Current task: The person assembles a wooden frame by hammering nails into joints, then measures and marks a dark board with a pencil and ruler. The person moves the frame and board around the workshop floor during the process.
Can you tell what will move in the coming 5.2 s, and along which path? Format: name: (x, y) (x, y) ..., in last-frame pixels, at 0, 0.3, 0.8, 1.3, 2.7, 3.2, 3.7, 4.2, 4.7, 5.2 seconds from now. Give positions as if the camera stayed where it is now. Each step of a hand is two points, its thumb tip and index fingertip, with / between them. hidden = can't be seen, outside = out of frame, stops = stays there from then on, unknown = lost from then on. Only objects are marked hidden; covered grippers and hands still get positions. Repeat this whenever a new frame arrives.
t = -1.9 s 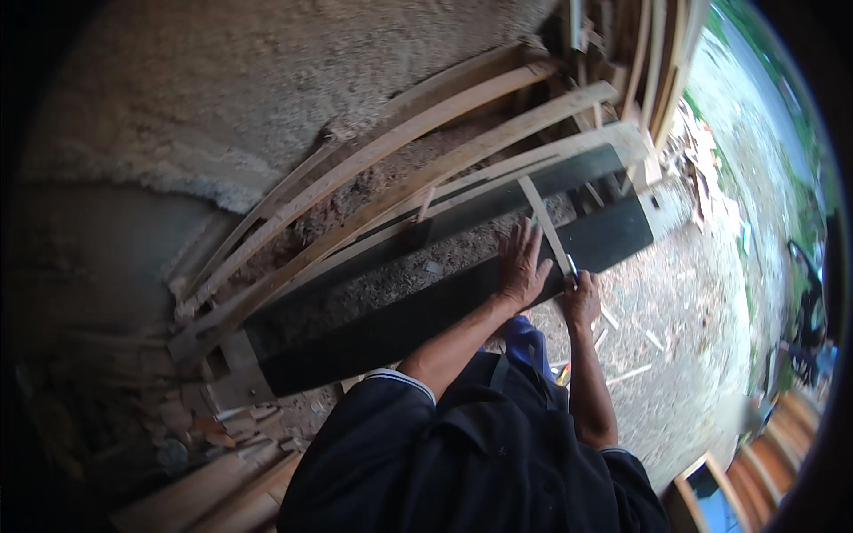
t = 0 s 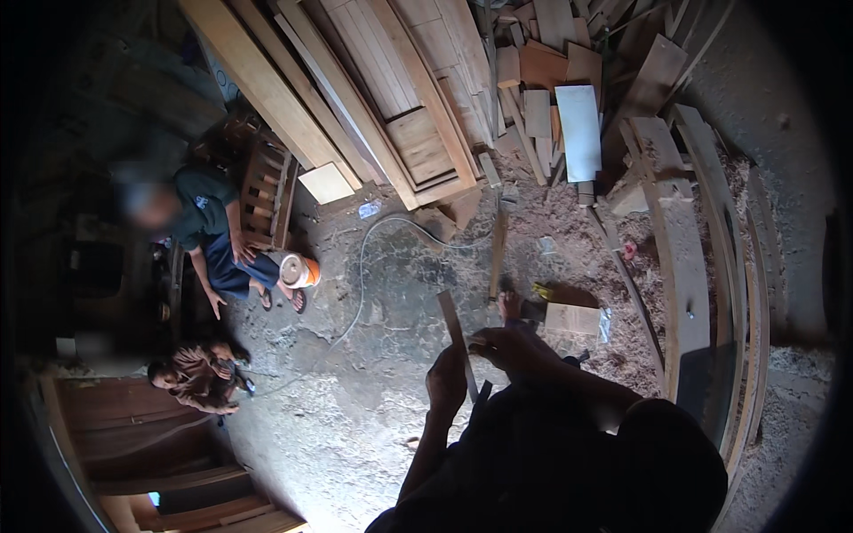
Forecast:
thin flat wooden strip: (458, 344) (422, 243) (378, 120) (385, 95) (390, 88) (385, 75) (385, 76) (384, 77) (388, 82) (388, 83)
white and blue marker pen: (477, 341) (426, 251) (391, 106) (398, 81) (404, 77) stops
left hand: (460, 364)/(465, 355) (419, 272)/(421, 260) (364, 245)/(367, 242) (339, 248)/(345, 253) (353, 243)/(359, 250) stops
right hand: (480, 354)/(481, 346) (415, 258)/(425, 259) (381, 111)/(381, 123) (389, 84)/(388, 92) (395, 79)/(394, 86) (395, 69)/(391, 74) (395, 70)/(390, 75) (394, 71)/(390, 77) (394, 76)/(391, 83) (394, 77)/(392, 83)

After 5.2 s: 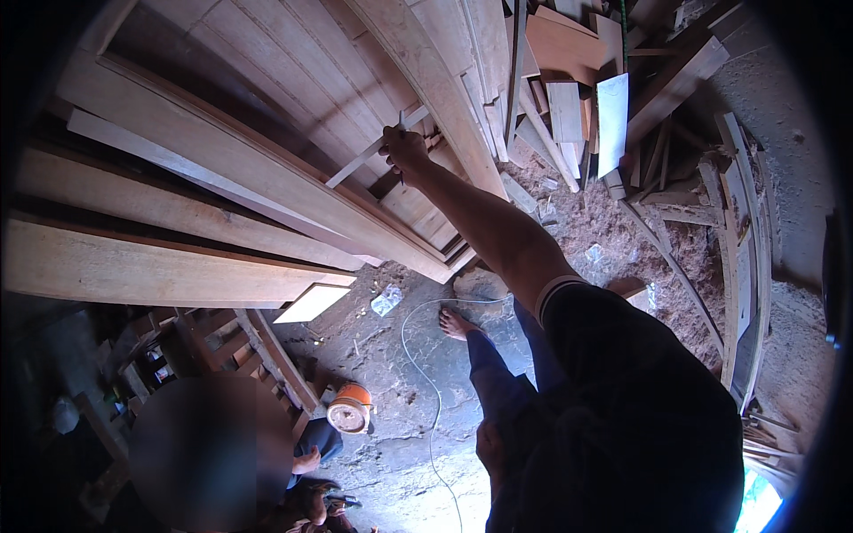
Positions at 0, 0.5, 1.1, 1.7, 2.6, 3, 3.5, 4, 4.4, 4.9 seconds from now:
thin flat wooden strip: (377, 145) (370, 142) (419, 276) (624, 350) (718, 393) (735, 360) (736, 342) stops
white and blue marker pen: (401, 121) (400, 117) (532, 212) (650, 335) (698, 418) (723, 379) (724, 363) (726, 360) (729, 363) (732, 387)
left hand: (493, 420)/(490, 414) (492, 420)/(489, 413) (440, 385)/(439, 375) (613, 366)/(604, 358) (702, 404)/(696, 406) (736, 356)/(734, 351) (739, 345)/(749, 331) (740, 337)/(753, 324) stops
right hand: (383, 131)/(384, 144) (382, 122)/(380, 137) (424, 238)/(423, 266) (642, 347)/(632, 340) (697, 418)/(693, 415) (722, 380)/(718, 378) (724, 364)/(719, 367) (724, 366)/(727, 359) (728, 369)/(729, 361) (736, 382)/(729, 376)

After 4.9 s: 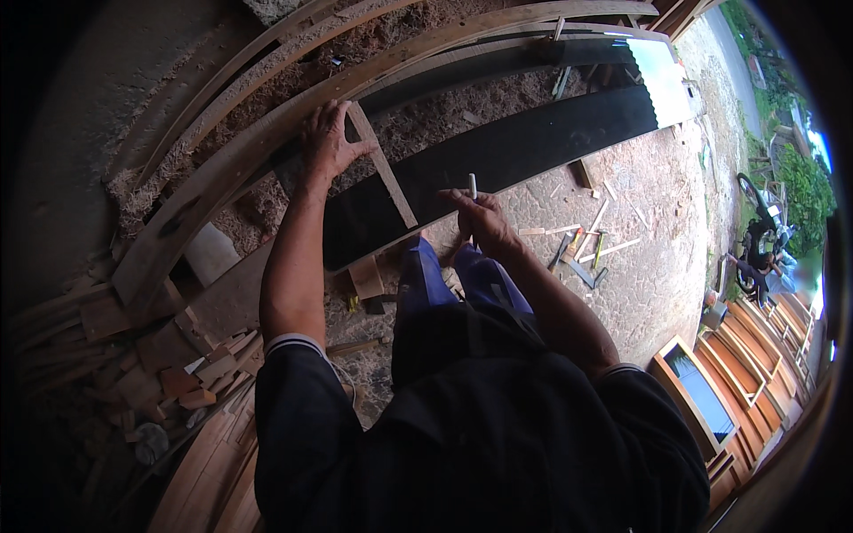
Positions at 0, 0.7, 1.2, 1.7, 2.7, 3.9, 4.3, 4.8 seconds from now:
thin flat wooden strip: (382, 165) (379, 165) (380, 167) (380, 166) (379, 166) (367, 164) (341, 168) (338, 161)
white and blue marker pen: (473, 189) (463, 228) (459, 229) (460, 230) (458, 226) (484, 255) (503, 255) (544, 228)
left hand: (373, 146)/(347, 100) (370, 147)/(344, 99) (371, 146)/(343, 98) (371, 146)/(344, 98) (368, 146)/(343, 99) (364, 149)/(337, 129) (339, 149)/(322, 145) (336, 135)/(331, 136)
right hand: (456, 191)/(439, 203) (438, 249)/(432, 234) (438, 252)/(431, 236) (437, 249)/(430, 234) (433, 236)/(428, 229) (461, 234)/(446, 234) (485, 234)/(471, 234) (537, 209)/(522, 213)

